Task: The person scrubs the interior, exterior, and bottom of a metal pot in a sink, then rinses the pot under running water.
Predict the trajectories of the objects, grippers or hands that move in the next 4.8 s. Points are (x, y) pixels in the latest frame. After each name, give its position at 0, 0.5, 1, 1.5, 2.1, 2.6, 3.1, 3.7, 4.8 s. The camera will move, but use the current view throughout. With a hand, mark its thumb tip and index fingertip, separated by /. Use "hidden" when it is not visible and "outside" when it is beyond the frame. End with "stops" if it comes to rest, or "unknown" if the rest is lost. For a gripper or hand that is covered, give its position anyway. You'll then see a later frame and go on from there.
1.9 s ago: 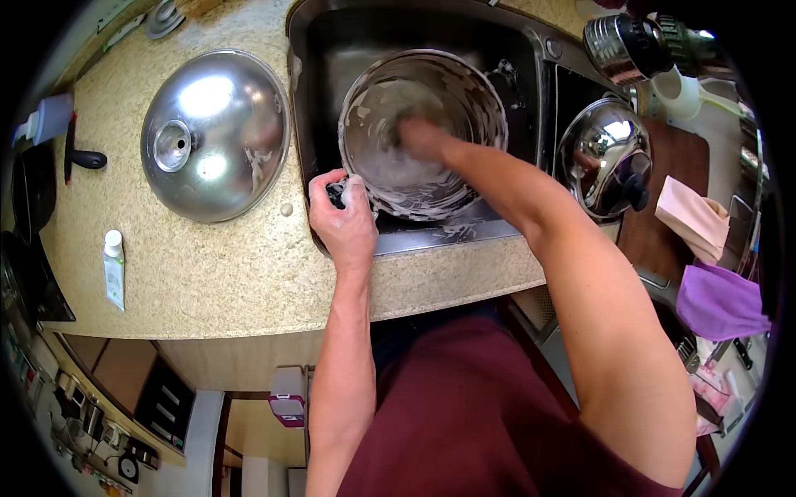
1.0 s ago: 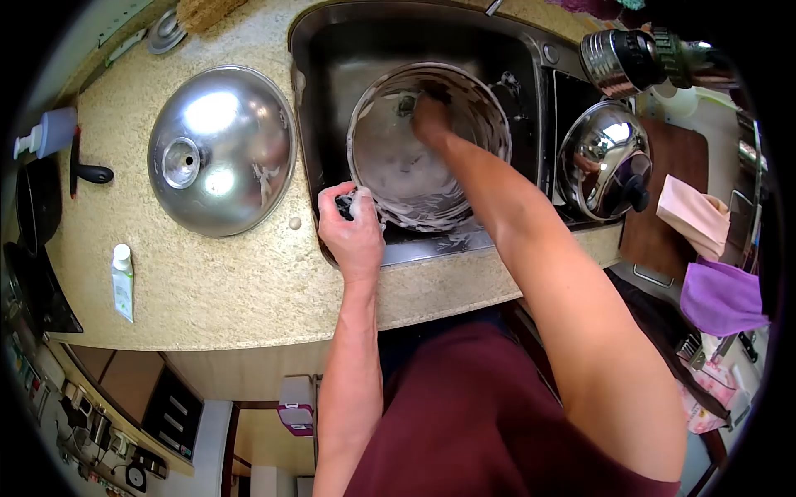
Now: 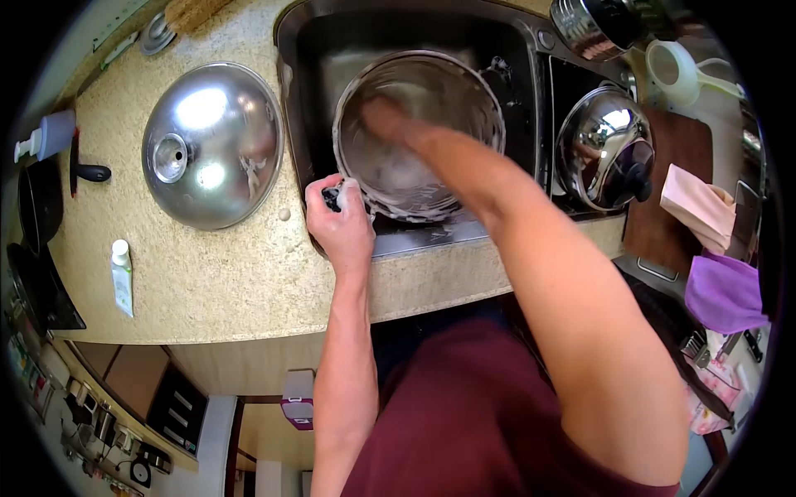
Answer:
soapy scrubbing cloth: (367, 106) (396, 108) (373, 123) (375, 132) (382, 121) (414, 98) (391, 126) (369, 126) (391, 119)
right hand: (375, 125)/(373, 124) (394, 126)/(386, 115) (392, 156)/(395, 151) (374, 155)/(375, 147) (385, 147)/(385, 138) (387, 147)/(392, 137) (381, 162)/(384, 151) (383, 173)/(383, 164) (390, 144)/(390, 139)

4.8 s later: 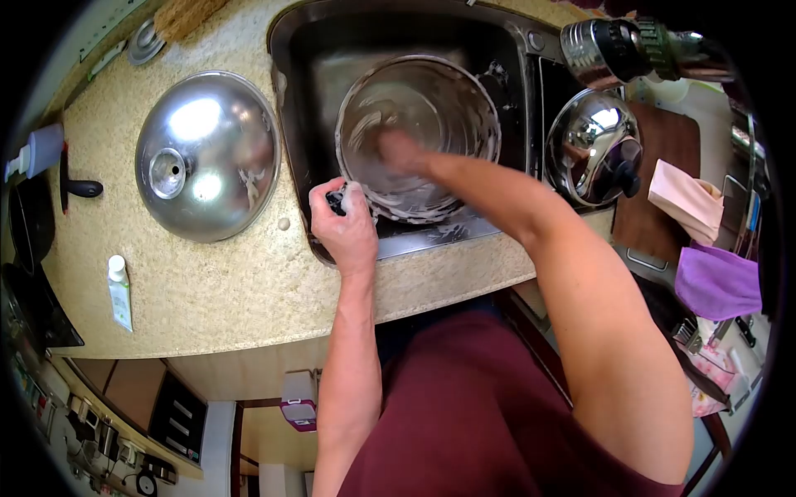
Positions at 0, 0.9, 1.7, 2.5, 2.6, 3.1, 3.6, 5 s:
steel pot with black handles: (418, 139) (419, 138) (422, 136) (424, 139) (425, 140) (429, 141) (435, 148) (445, 139)
soapy scrubbing cloth: (382, 122) (373, 151) (377, 112) (421, 88) (430, 157) (413, 205) (439, 217) (456, 212)
left hand: (352, 187)/(343, 186) (352, 184)/(343, 183) (355, 182)/(346, 180) (354, 175)/(347, 174) (355, 175)/(347, 174) (357, 173)/(344, 171) (361, 168)/(348, 165) (368, 163)/(349, 170)
right hand: (382, 147)/(382, 141) (381, 143)/(376, 134) (362, 134)/(360, 128) (419, 122)/(420, 117) (425, 159)/(423, 154) (430, 213)/(419, 203) (430, 215)/(426, 210) (445, 216)/(446, 211)

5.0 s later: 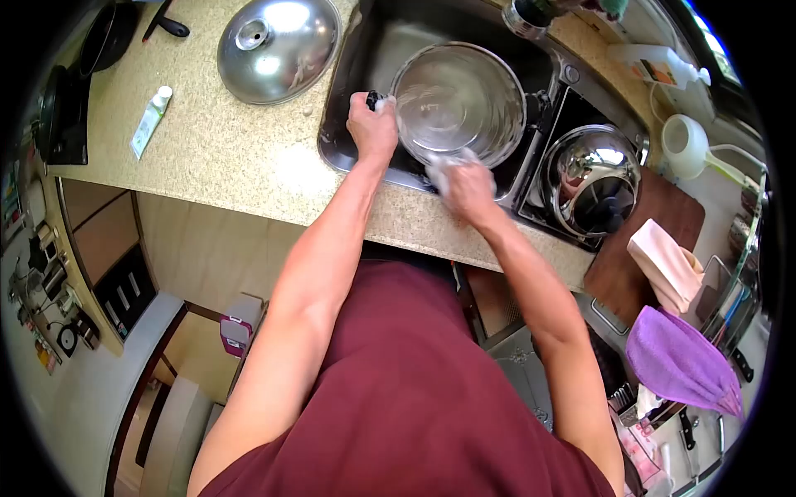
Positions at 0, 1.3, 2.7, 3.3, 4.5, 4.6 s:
steel pot with black handles: (458, 107) (450, 112) (455, 111) (460, 111) (441, 100) (441, 100)
soapy scrubbing cloth: (444, 168) (400, 146) (409, 68) (413, 66) (378, 92) (376, 87)
left hand: (391, 99)/(376, 99) (366, 103)/(375, 111) (403, 135)/(390, 138) (406, 135)/(395, 140) (384, 135)/(376, 125) (389, 138)/(380, 123)
right hand: (433, 165)/(436, 165) (396, 136)/(395, 131) (399, 80)/(404, 81) (401, 74)/(410, 78) (369, 90)/(385, 89) (372, 87)/(385, 87)

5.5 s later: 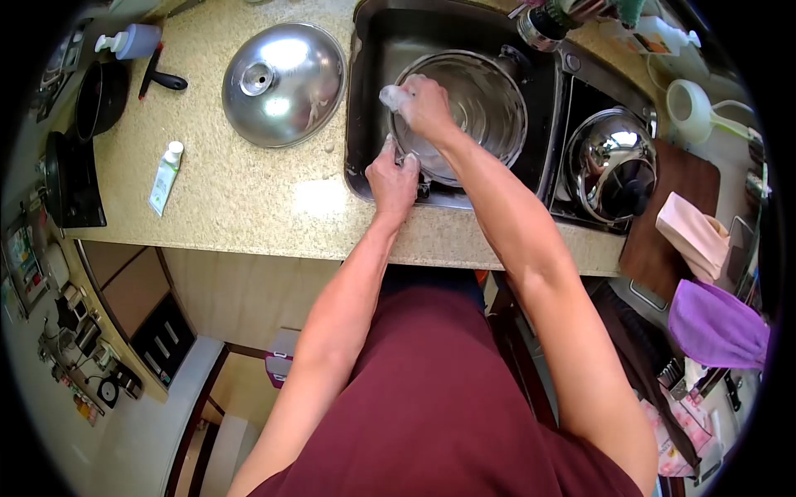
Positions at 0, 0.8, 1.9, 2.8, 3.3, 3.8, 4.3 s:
steel pot with black handles: (458, 118) (459, 120) (474, 125) (457, 119) (460, 114) stops
soapy scrubbing cloth: (394, 97) (430, 167) (469, 190) (464, 186) (451, 181) (465, 183) (451, 181)
left hand: (409, 154)/(404, 148) (411, 169)/(410, 141) (421, 174)/(402, 145) (400, 93)/(392, 93) (402, 109)/(399, 118) (405, 112)/(400, 119) (399, 121)/(396, 125)
right hand: (390, 100)/(401, 106) (414, 160)/(421, 157) (457, 183)/(460, 179) (460, 183)/(463, 181) (450, 180)/(446, 178) (457, 176)/(455, 182) (454, 181)/(453, 183)

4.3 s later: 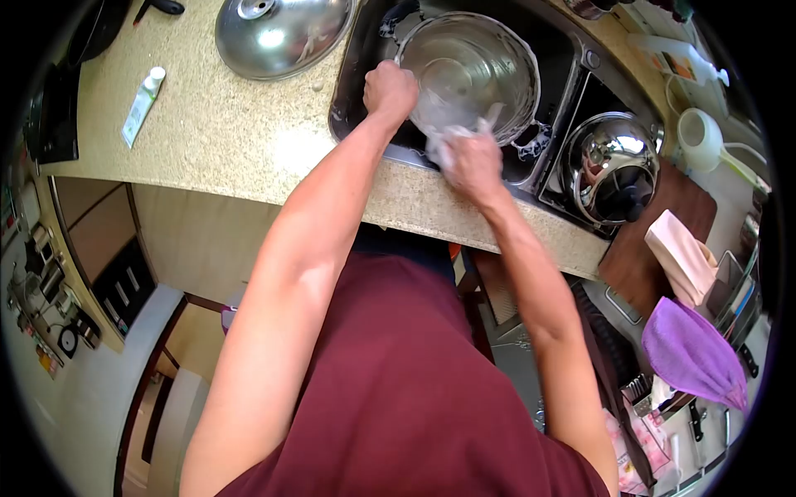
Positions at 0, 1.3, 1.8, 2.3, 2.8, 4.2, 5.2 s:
steel pot with black handles: (468, 80) (469, 82) (471, 83) (471, 82) (473, 85) (474, 84) (487, 87)
soapy scrubbing cloth: (443, 144) (453, 148) (432, 126) (479, 154) (437, 130) (446, 145) (423, 76)
left hand: (400, 73)/(395, 78) (402, 76)/(399, 78) (404, 76)/(401, 77) (404, 76)/(399, 78) (407, 79)/(402, 80) (403, 39)/(388, 46) (397, 78)/(400, 94)
right hand: (447, 144)/(444, 146) (452, 145)/(449, 150) (439, 121)/(435, 121) (468, 155)/(464, 147) (444, 134)/(443, 131) (445, 139)/(441, 133) (419, 78)/(423, 83)

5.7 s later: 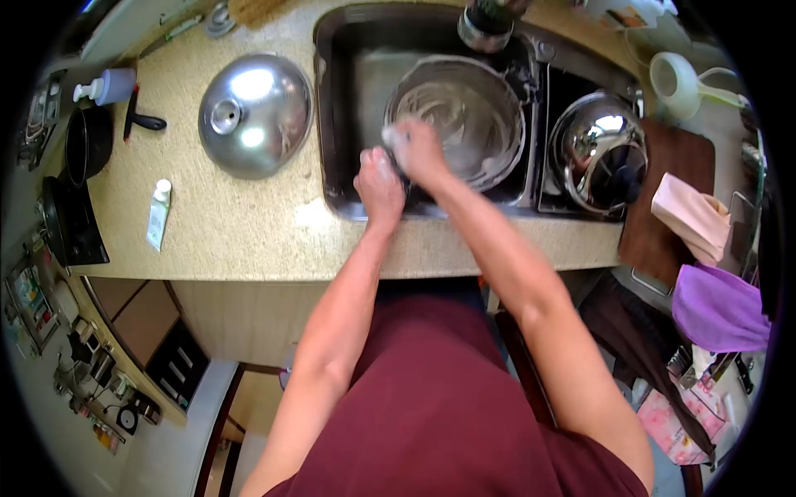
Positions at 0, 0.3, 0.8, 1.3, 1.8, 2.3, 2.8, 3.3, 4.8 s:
steel pot with black handles: (454, 123) (448, 124) (448, 130) (450, 127) (448, 127) (451, 126) (450, 127) (440, 126) (467, 135)
soapy scrubbing cloth: (394, 137) (393, 148) (401, 171) (414, 175) (407, 185) (390, 157) (424, 51) (514, 93) (430, 110)
left hand: (377, 144)/(381, 154) (368, 147)/(374, 146) (358, 148)/(373, 153) (362, 147)/(376, 154) (365, 148)/(374, 154) (364, 147)/(373, 153) (388, 153)/(374, 157) (374, 153)/(363, 158) (413, 129)/(416, 139)
right hand: (389, 130)/(395, 131) (384, 159)/(377, 152) (396, 176)/(394, 173) (406, 189)/(402, 186) (409, 182)/(405, 179) (392, 150)/(389, 147) (424, 57)/(425, 57) (516, 104)/(513, 96) (426, 131)/(418, 101)

